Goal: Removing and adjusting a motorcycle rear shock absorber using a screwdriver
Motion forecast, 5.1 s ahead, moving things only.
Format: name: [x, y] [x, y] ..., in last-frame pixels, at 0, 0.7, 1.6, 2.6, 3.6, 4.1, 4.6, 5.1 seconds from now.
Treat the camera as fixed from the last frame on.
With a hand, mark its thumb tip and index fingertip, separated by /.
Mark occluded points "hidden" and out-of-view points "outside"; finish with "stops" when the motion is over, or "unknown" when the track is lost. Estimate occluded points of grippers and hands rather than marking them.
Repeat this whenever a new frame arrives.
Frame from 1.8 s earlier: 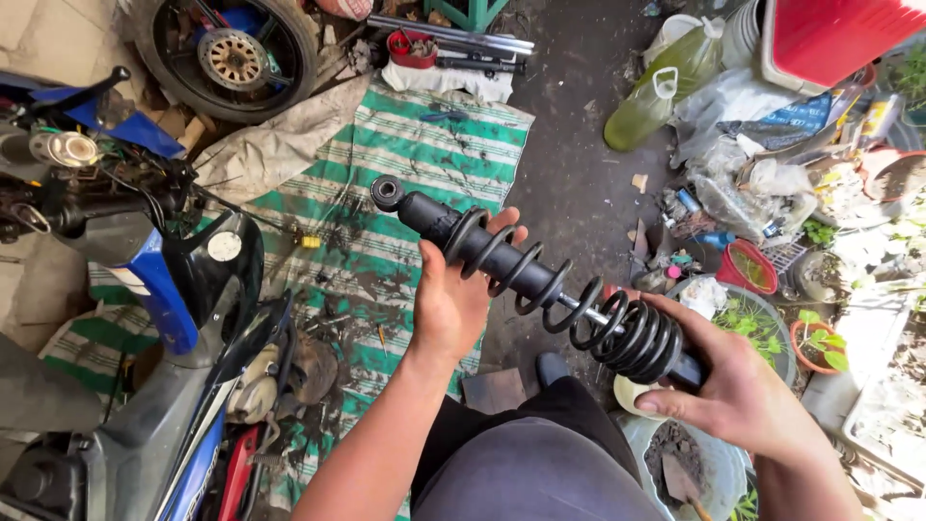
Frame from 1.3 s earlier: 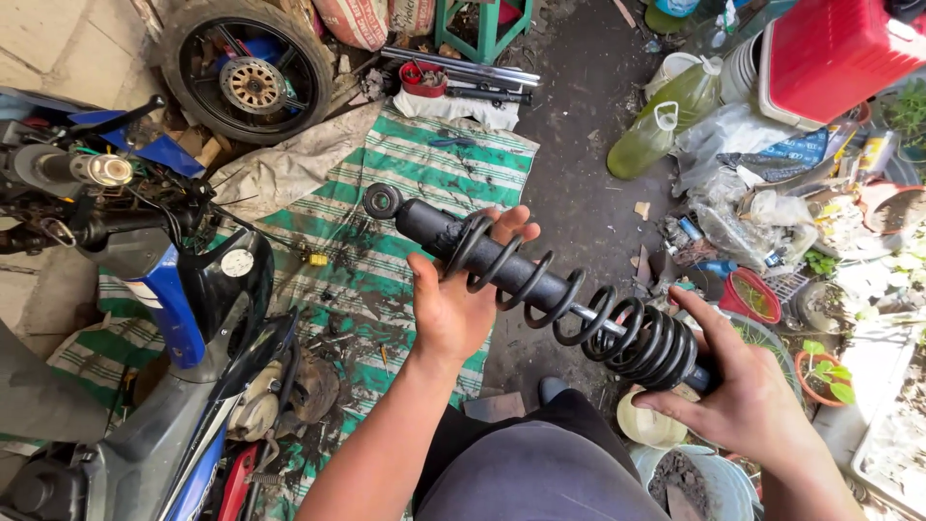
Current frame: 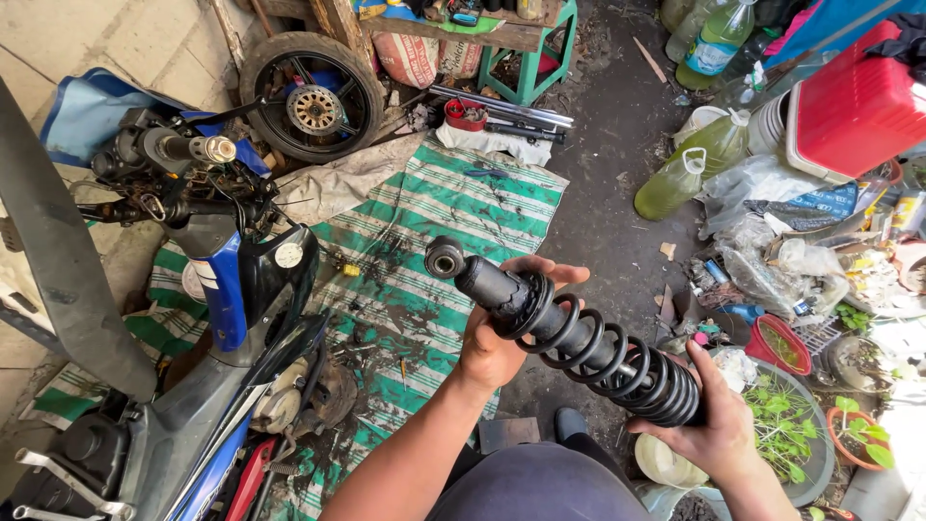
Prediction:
black coil-spring shock absorber: [567, 333] [542, 339] [523, 329] [522, 291] [551, 317] [554, 327] stops
left hand: [487, 343]/[547, 263] [440, 291]/[494, 261] [413, 289]/[471, 264] [419, 290]/[468, 234] [463, 327]/[491, 253] [516, 368]/[528, 291] [536, 379]/[550, 302] [523, 373]/[533, 258]
right hand: [634, 428]/[699, 343] [623, 447]/[671, 340] [605, 427]/[631, 316] [670, 359]/[660, 279] [700, 403]/[702, 316] [665, 381]/[655, 314] [654, 380]/[642, 316] [649, 378]/[650, 315]

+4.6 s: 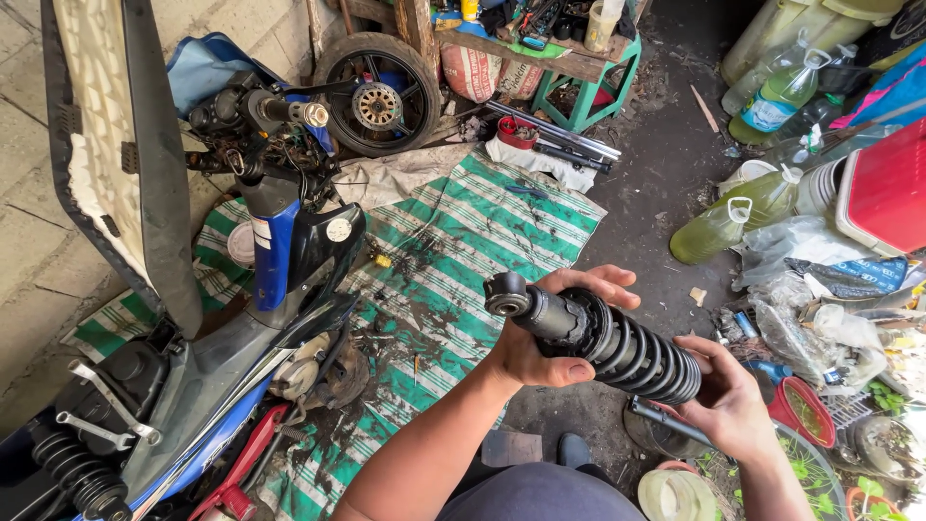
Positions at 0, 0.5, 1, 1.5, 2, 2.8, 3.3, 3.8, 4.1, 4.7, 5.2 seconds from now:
black coil-spring shock absorber: [600, 342] [597, 336] [610, 332] [610, 340] [609, 356] [607, 353] [606, 353] [609, 379] [608, 381] [618, 382] [625, 372]
left hand: [583, 372]/[608, 302] [571, 364]/[596, 259] [605, 353]/[611, 283] [633, 367]/[631, 302] [610, 389]/[624, 317] [587, 375]/[607, 301] [596, 373]/[614, 304] [599, 421]/[631, 350] [595, 426]/[628, 355] [583, 412]/[605, 314] [635, 412]/[666, 340]
right hand: [682, 409]/[679, 343] [677, 406]/[687, 343] [675, 411]/[674, 348] [637, 404]/[631, 351] [662, 424]/[667, 361] [669, 440]/[678, 374] [664, 437]/[671, 374] [653, 431]/[665, 367] [651, 430]/[665, 367] [690, 406]/[749, 387] [629, 403]/[675, 366]

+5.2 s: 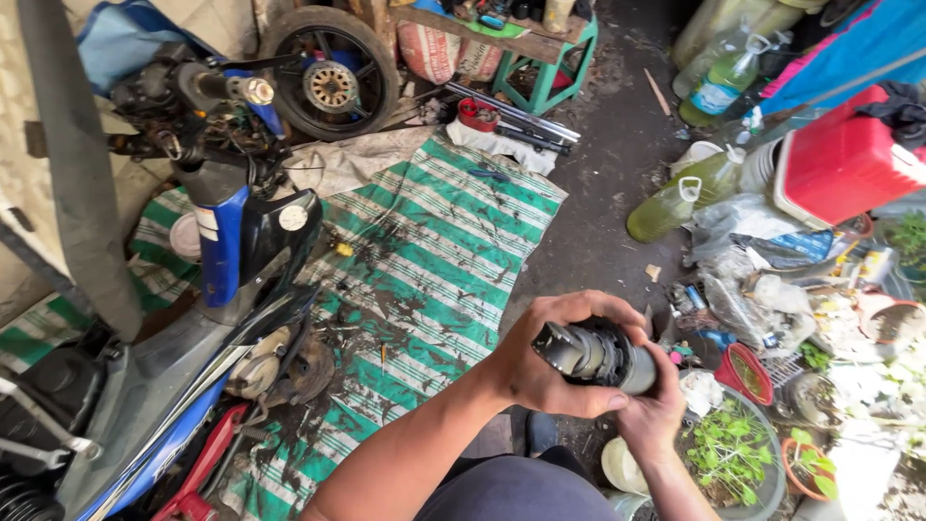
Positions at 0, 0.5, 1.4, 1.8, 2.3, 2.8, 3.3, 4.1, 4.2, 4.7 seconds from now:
black coil-spring shock absorber: [596, 357] [588, 339] [566, 335] [566, 333] [578, 341] [575, 352] [574, 351] [553, 381] [545, 385] [524, 377]
left hand: [609, 401]/[638, 327] [621, 372]/[633, 317] [601, 361]/[613, 309] [601, 366]/[614, 313] [594, 391]/[614, 342] [589, 392]/[597, 351] [589, 387]/[596, 340] [525, 415]/[598, 349] [508, 418]/[585, 363] [459, 394]/[523, 350]
right hand: [600, 386]/[643, 347] [586, 395]/[611, 353] [616, 370]/[603, 301] [616, 382]/[602, 307] [608, 415]/[593, 406] [594, 423]/[593, 439] [581, 429]/[581, 445] [569, 480]/[566, 391] [565, 482]/[563, 411] [559, 493]/[569, 410]

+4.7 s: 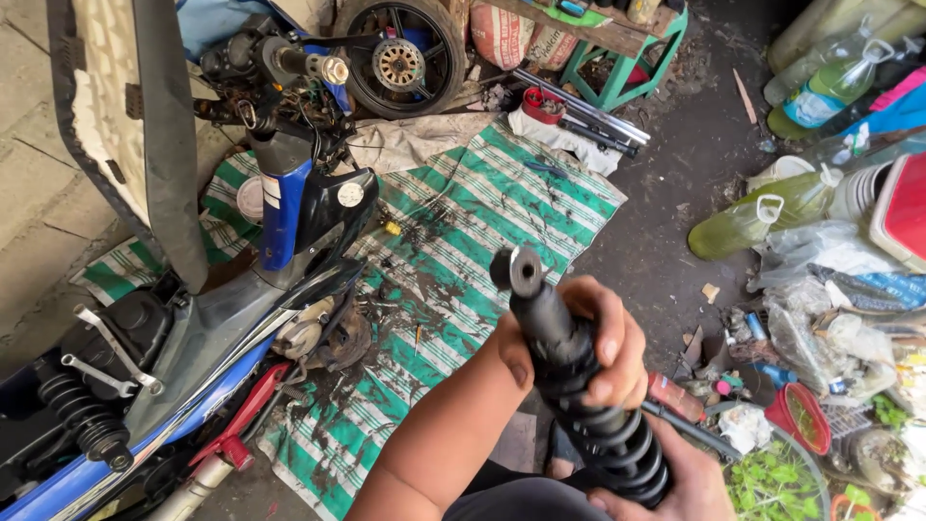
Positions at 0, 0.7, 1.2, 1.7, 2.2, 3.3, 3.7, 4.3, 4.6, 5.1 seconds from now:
black coil-spring shock absorber: [582, 379] [572, 272] [575, 281] [566, 287] [583, 249] [790, 249] [767, 209] [504, 349] [408, 464] [412, 439]
left hand: [525, 384]/[601, 351] [468, 215]/[493, 193] [477, 224]/[494, 208] [543, 278]/[514, 205] [644, 257]/[567, 145] outside/[911, 93] [879, 286]/[796, 72] [470, 341]/[427, 305] [397, 449]/[410, 438] [395, 440]/[424, 432]
right hand: [597, 501]/[617, 421] [775, 368]/[694, 352] [777, 355]/[710, 375] [743, 322]/[717, 360] [681, 329]/[683, 373] [674, 403]/[674, 378] [681, 412]/[774, 329] [570, 452]/[582, 455] outside [484, 412]/[488, 411]

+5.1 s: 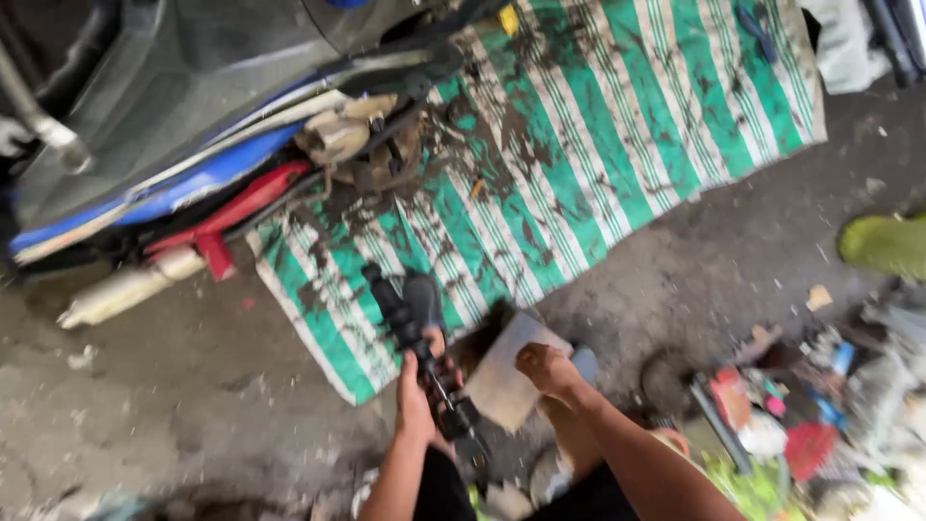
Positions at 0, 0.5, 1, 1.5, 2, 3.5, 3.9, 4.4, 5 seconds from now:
black coil-spring shock absorber: [425, 362] [482, 281] [497, 234] [471, 232] [449, 254] [485, 277] [435, 289] [449, 279] [505, 291]
orange-handled screwdriver: [476, 191] [476, 191] hidden hidden hidden [530, 292] [600, 231] [599, 221] [630, 203]
left hand: [404, 354]/[441, 360] [467, 276]/[482, 291] [490, 229]/[507, 234] [484, 262]/[484, 235] [482, 287]/[471, 257] [494, 301]/[490, 271] [447, 300]/[444, 271] [462, 297]/[436, 270] [511, 330]/[494, 270]
right hand: [518, 365]/[521, 361] [516, 244]/[510, 241] [503, 252]/[501, 229] [498, 231]/[497, 220] [503, 218]/[500, 214] [541, 314]/[529, 305] [566, 258]/[571, 263] [557, 251]/[571, 256] [593, 223]/[601, 236]

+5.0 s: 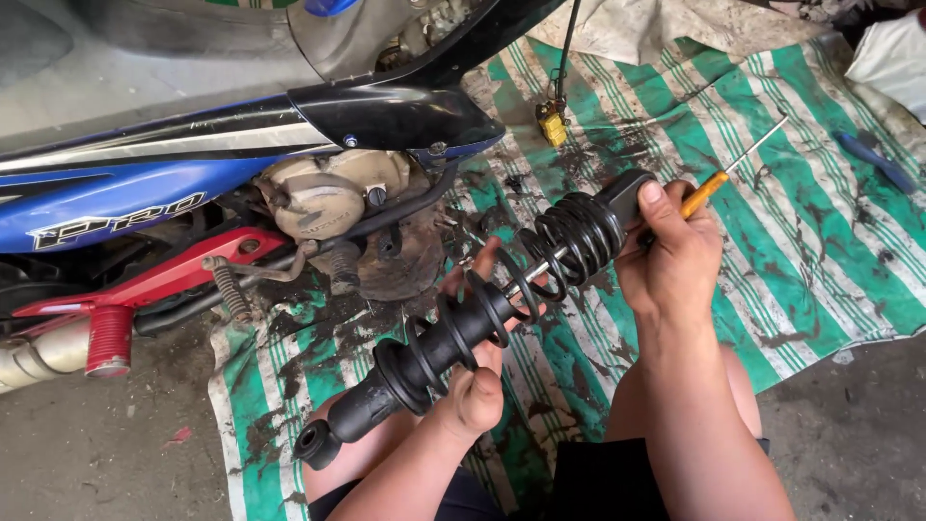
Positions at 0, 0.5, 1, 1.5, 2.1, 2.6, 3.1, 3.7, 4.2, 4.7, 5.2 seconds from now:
black coil-spring shock absorber: [485, 311] [479, 291] [489, 283] [502, 273] [565, 292] [545, 308] [543, 309] [541, 310] [555, 303] [559, 302] [560, 293]
orange-handled screwdriver: [721, 178] [701, 185] [691, 189] [683, 193] [692, 182] [662, 178] [674, 174] [667, 177] [667, 182] [642, 178] [634, 182]
left hand: [482, 377]/[462, 261] [445, 360]/[494, 288] [440, 334]/[509, 300] [438, 317]/[518, 279] [559, 369]/[501, 277] [551, 367]/[549, 312] [538, 376]/[561, 317] [540, 368]/[562, 317] [582, 372]/[558, 327] [588, 368]/[535, 309] [586, 368]/[529, 314]
right hand: [657, 191]/[676, 217] [643, 193]/[651, 217] [647, 187]/[635, 198] [649, 190]/[627, 198] [638, 181]/[643, 211] [612, 217]/[629, 214] [622, 243]/[644, 215] [619, 238]/[636, 219] [612, 234]/[638, 222] [615, 226]/[620, 219] [610, 230]/[614, 222]

